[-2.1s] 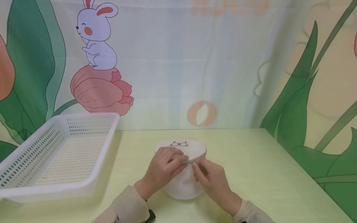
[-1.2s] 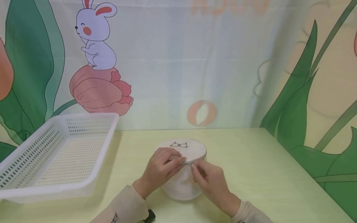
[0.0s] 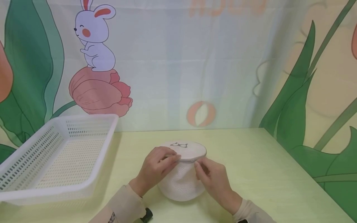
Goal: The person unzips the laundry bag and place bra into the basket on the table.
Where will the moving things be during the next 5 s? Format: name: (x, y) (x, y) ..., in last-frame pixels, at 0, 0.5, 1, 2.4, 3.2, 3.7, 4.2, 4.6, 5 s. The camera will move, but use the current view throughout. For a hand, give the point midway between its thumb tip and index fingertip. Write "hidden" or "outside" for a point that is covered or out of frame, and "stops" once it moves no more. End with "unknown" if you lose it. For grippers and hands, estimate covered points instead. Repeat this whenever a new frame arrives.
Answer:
left hand: (179, 156) (177, 154) (175, 153) (169, 149) (165, 148) (167, 147) (176, 151) (185, 154) (188, 156)

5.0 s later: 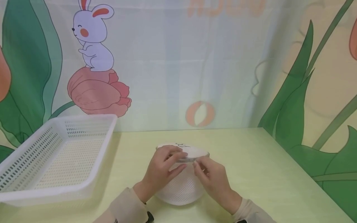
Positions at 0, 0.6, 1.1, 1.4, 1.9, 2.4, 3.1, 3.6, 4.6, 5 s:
left hand: (186, 156) (185, 157) (184, 158) (184, 158) (183, 159) (182, 158) (179, 156) (175, 155) (172, 153) (170, 152)

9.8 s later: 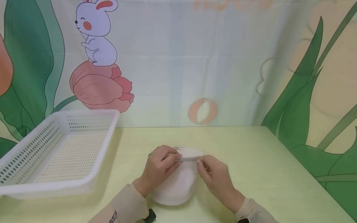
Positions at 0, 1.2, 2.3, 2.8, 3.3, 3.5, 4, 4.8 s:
left hand: (181, 155) (178, 154) (175, 154) (174, 153) (173, 153) (173, 153) (174, 153) (178, 150)
right hand: (197, 159) (199, 158) (202, 157) (203, 156) (204, 156) (204, 156) (202, 155) (203, 153)

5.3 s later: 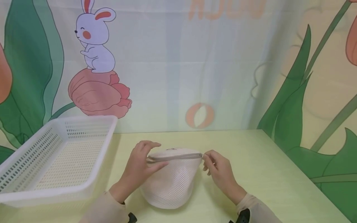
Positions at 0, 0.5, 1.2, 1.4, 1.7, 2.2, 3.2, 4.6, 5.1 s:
left hand: (165, 151) (155, 154) (156, 154) (157, 155) (157, 155) (155, 154) (156, 154) (158, 157) (158, 157)
right hand: (201, 155) (201, 154) (201, 155) (200, 155) (200, 155) (201, 155) (203, 154) (205, 151) (188, 156)

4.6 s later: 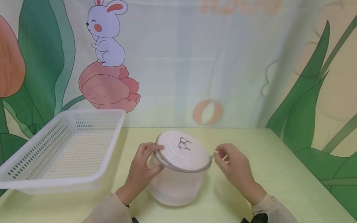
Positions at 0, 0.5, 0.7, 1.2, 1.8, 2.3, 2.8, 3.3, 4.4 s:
right hand: (213, 150) (196, 154) (191, 157) (183, 161) (182, 162) (186, 160) (192, 152) (203, 144) (227, 143)

